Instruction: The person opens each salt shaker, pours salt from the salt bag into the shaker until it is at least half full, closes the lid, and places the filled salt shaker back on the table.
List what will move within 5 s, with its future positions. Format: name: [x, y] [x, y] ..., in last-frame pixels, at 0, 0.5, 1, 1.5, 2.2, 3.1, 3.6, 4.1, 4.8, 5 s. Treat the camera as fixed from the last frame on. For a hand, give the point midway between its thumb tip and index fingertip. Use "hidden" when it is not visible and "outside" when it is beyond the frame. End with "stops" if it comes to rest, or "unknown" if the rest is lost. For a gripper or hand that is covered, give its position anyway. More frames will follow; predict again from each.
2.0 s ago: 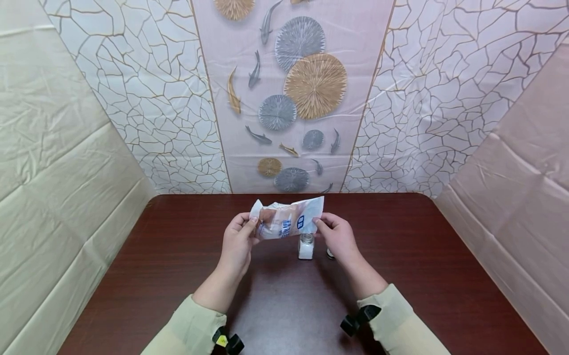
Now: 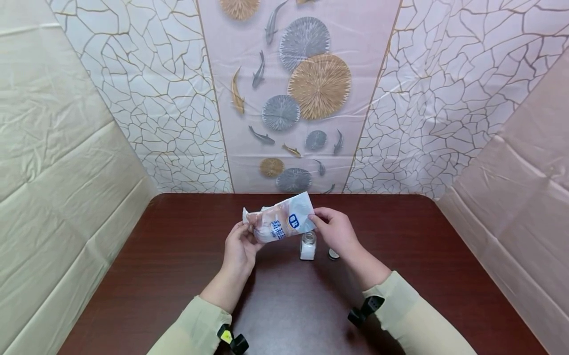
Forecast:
white and blue salt bag: [280, 220] [279, 221] [277, 221] [277, 221] [275, 225] [266, 233] [262, 234] [260, 236] stops
left hand: [255, 222] [254, 223] [254, 222] [255, 226] [257, 237] [248, 234] [257, 233] [257, 236] stops
right hand: [315, 214] [313, 215] [311, 213] [307, 209] [296, 211] [277, 215] [270, 215] stops

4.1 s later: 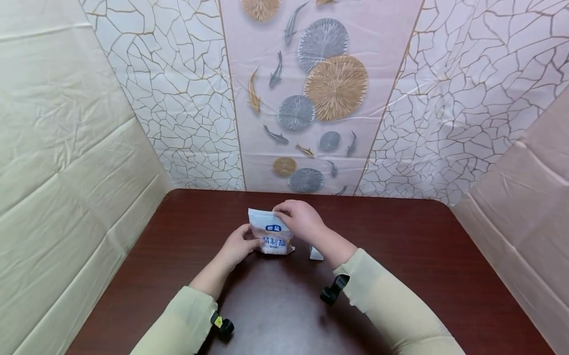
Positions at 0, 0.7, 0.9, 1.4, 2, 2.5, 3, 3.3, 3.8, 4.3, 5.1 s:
left hand: [269, 234] [268, 237] [267, 238] [264, 235] [252, 227] [250, 226] [274, 240] [294, 253] [314, 255] [320, 247] [326, 242]
right hand: [279, 214] [278, 215] [279, 216] [281, 213] [297, 207] [315, 207] [336, 215] [344, 226] [347, 246] [349, 252] [348, 252]

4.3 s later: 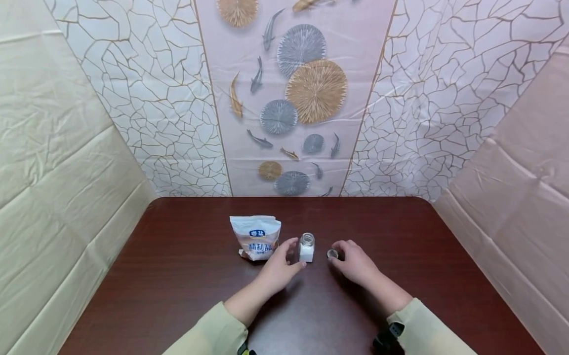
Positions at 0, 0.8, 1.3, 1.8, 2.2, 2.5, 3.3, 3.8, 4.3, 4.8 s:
round metal shaker lid: [333, 254] [333, 253] [333, 252] [332, 253] [333, 252] [332, 251] [327, 233] [314, 233] [308, 236] [307, 237]
right hand: [336, 252] [335, 252] [334, 251] [333, 252] [332, 252] [333, 253] [328, 233] [316, 233] [312, 236] [310, 237]

